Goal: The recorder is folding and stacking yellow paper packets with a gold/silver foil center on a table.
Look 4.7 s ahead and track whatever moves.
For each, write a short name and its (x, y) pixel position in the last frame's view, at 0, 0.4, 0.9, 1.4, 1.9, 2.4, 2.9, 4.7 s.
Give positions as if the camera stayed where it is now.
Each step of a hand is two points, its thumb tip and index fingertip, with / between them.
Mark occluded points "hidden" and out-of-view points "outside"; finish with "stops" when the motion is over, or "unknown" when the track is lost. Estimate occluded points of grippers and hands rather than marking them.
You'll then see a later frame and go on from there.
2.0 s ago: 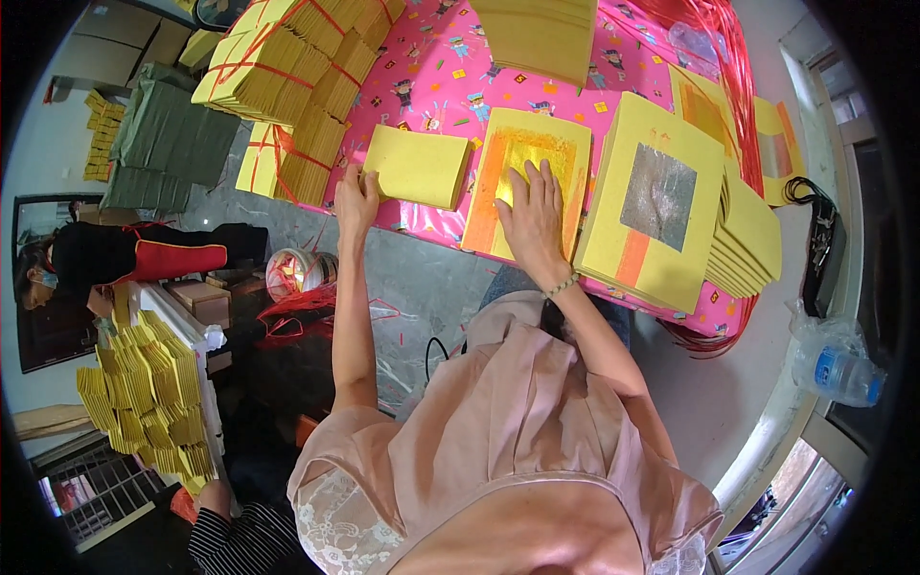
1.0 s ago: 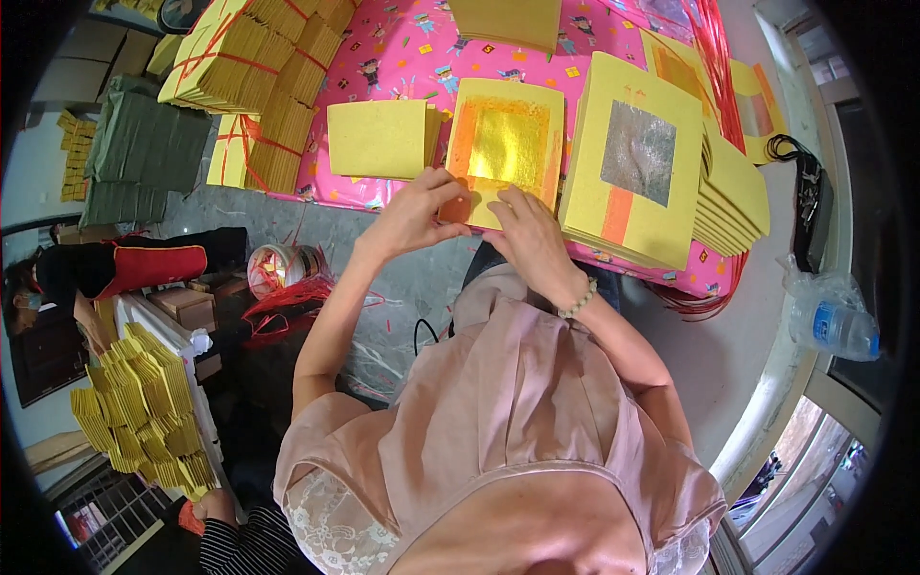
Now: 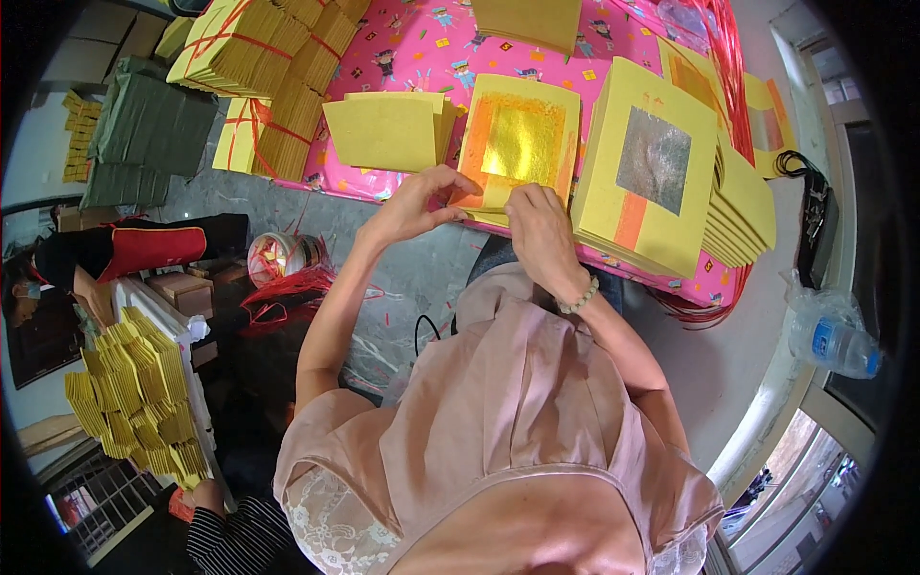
yellow paper packet with gold foil: (519, 148) (520, 147) (524, 135) (532, 111) (525, 110) (528, 110) (528, 111) (528, 117)
left hand: (464, 218)/(473, 192) (466, 219)/(473, 191) (470, 186)/(474, 173) (492, 92)/(503, 79) (500, 86)/(508, 71) (523, 95)/(523, 86) stops
right hand: (514, 210)/(514, 207) (515, 211)/(514, 206) (510, 205)/(511, 188) (483, 179)/(506, 129) (481, 154)/(511, 111) (487, 143)/(506, 114) (492, 140)/(510, 113) (471, 178)/(485, 132)

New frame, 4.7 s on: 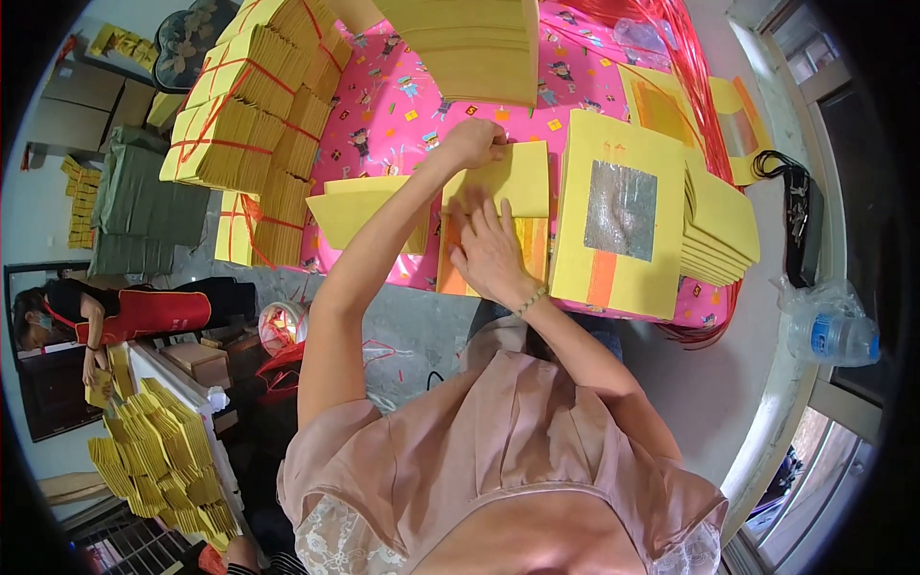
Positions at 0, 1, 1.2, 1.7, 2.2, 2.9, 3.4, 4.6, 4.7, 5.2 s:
yellow paper packet with gold foil: (502, 178) (502, 181) (502, 181) (497, 179) (498, 178) (309, 234) (361, 212) (372, 223) (376, 222) (370, 217)
left hand: (499, 159)/(499, 145) (500, 158)/(499, 146) (503, 146)/(501, 128) (468, 240)/(465, 228) (485, 182)/(469, 185) (290, 259)/(278, 243) (343, 224)/(336, 217) (359, 229)/(343, 225) (351, 237)/(325, 230) (397, 233)/(371, 205)
right hand: (455, 247)/(462, 201) (449, 246)/(449, 205) (472, 229)/(476, 188) (478, 214)/(497, 180) (495, 200)/(499, 189) (415, 273)/(395, 252) (445, 234)/(431, 214) (418, 255)/(418, 218) (416, 255)/(417, 219) (454, 278)/(457, 231)

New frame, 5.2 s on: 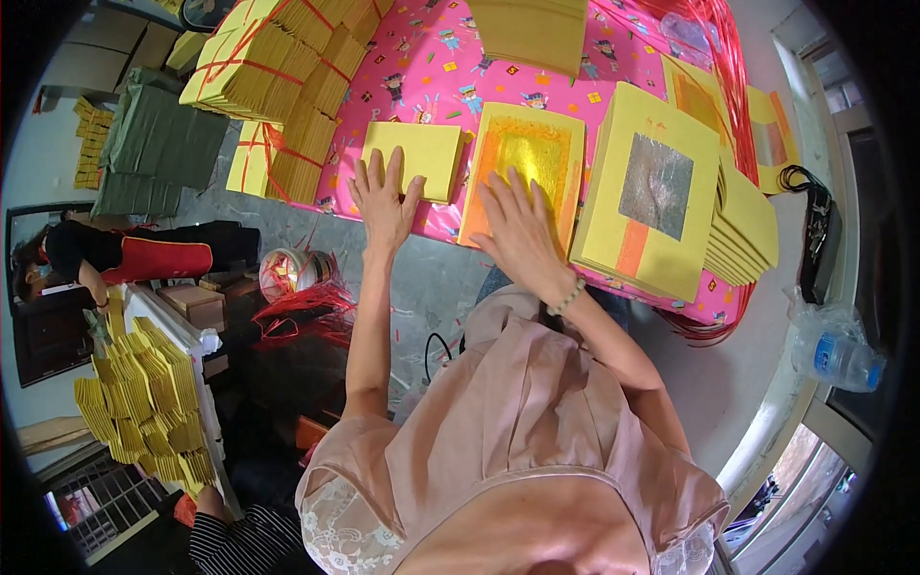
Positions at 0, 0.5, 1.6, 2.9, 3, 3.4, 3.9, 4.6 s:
yellow paper packet with gold foil: (526, 170) (526, 170) (524, 174) (534, 150) (534, 140) stops
left hand: (420, 181)/(396, 151) (411, 172)/(394, 146) (465, 244)/(469, 220) (496, 160)/(488, 132) (495, 145)/(488, 116) (502, 130)/(496, 90) (526, 126)/(530, 110) (525, 124)/(531, 109)
right hand: (476, 232)/(485, 184) (503, 253)/(504, 226) (509, 234)/(510, 235) (489, 219)/(492, 183) (488, 210)/(499, 165) (484, 181)/(511, 133) (496, 169)/(514, 137) (496, 168)/(517, 135)

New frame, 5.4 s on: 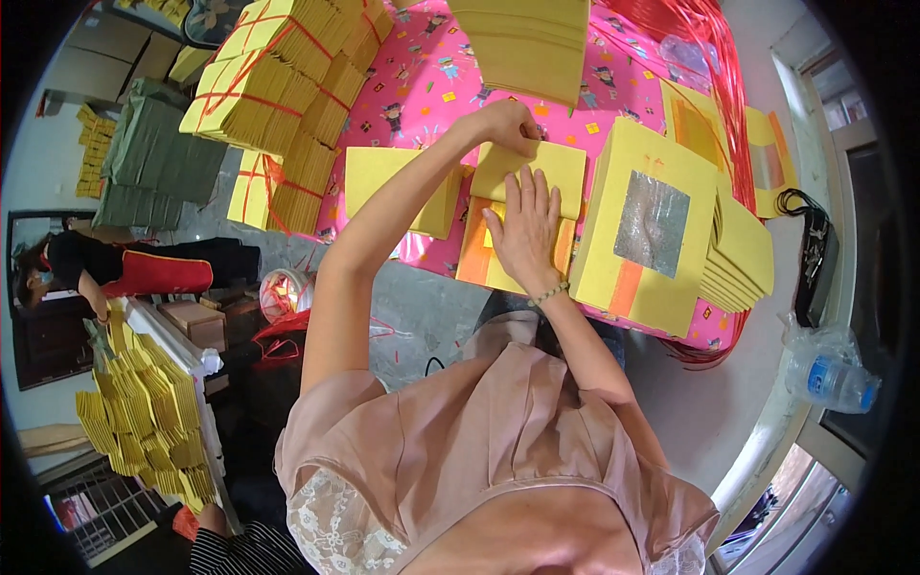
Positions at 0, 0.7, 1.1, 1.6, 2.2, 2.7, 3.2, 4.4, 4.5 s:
left hand: (529, 155)/(532, 143) (530, 154)/(537, 146) (528, 157)/(532, 143) (526, 152)/(533, 140) (522, 154)/(533, 139) (522, 153)/(533, 138) (521, 155)/(533, 139) (510, 205)/(501, 187) (501, 217)/(489, 202)
right hand: (488, 210)/(512, 175) (492, 213)/(514, 176) (490, 230)/(517, 185) unknown

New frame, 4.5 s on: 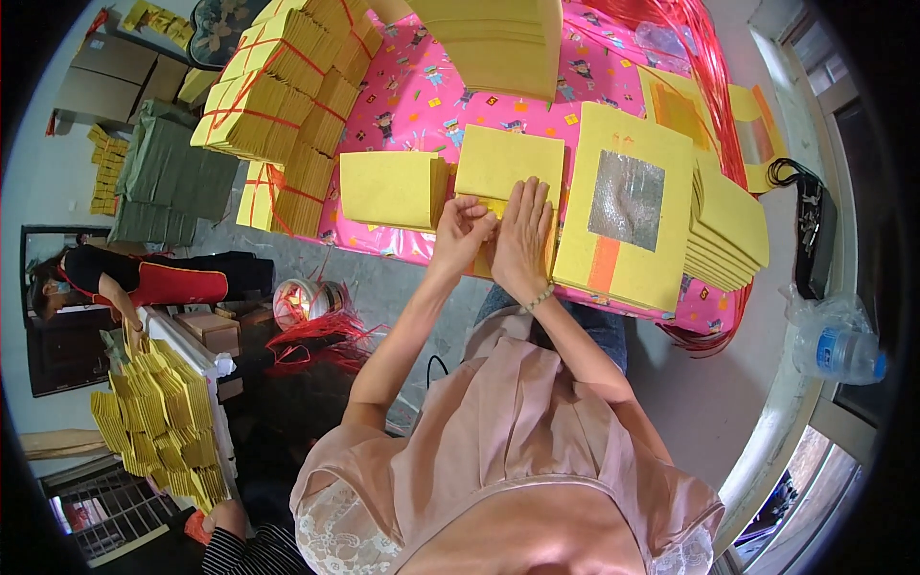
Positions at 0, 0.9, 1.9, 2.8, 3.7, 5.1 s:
yellow paper packet with gold foil: (510, 164) (477, 146) (389, 194) (385, 184) stops
left hand: (487, 210)/(477, 198) (454, 172)/(439, 158) (382, 207)/(354, 201) (416, 203)/(399, 176) (442, 248)/(437, 225) (470, 271)/(468, 246)
right hand: (499, 223)/(523, 182) (494, 214)/(532, 175) (434, 198)/(447, 169) (448, 211)/(452, 173) (503, 273)/(506, 257) (503, 260)/(506, 256)

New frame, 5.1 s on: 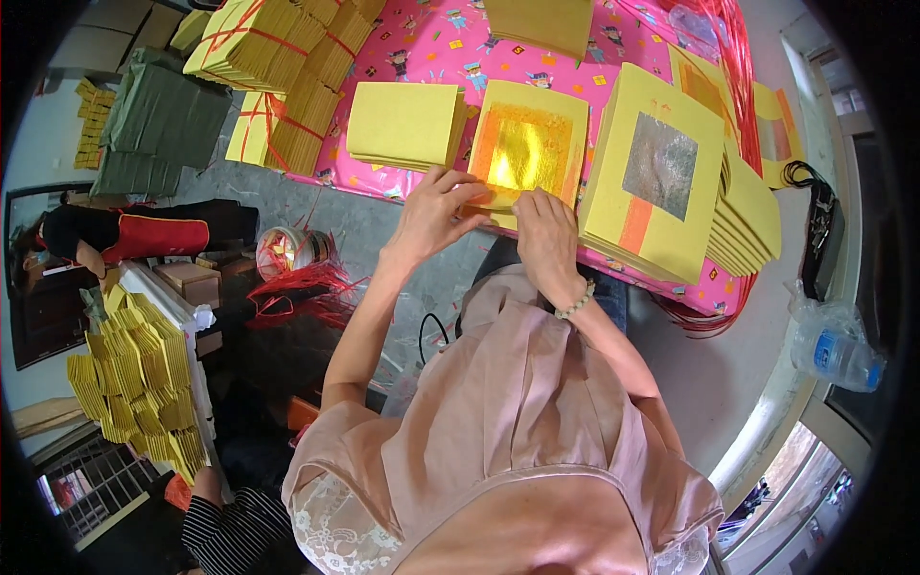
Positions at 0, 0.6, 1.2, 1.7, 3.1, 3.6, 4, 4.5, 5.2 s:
yellow paper packet with gold foil: (528, 151) (541, 135) (535, 115) (535, 119) (534, 121) (536, 126) (533, 125) (536, 123) (541, 115)
left hand: (481, 221)/(482, 194) (493, 137)/(493, 126) (511, 101)/(511, 93) (528, 106)/(538, 94) (531, 107)/(541, 96) (530, 107)/(539, 95) (531, 109)/(543, 96) (533, 109)/(543, 97) (526, 134)/(521, 103)
right hand: (519, 212)/(523, 209) (502, 206)/(503, 176) (488, 160)/(521, 117) (490, 161)/(520, 120) (486, 167)/(514, 126) (486, 177)/(484, 132) (485, 175)/(532, 134) (464, 186)/(487, 137) (506, 169)/(541, 132)

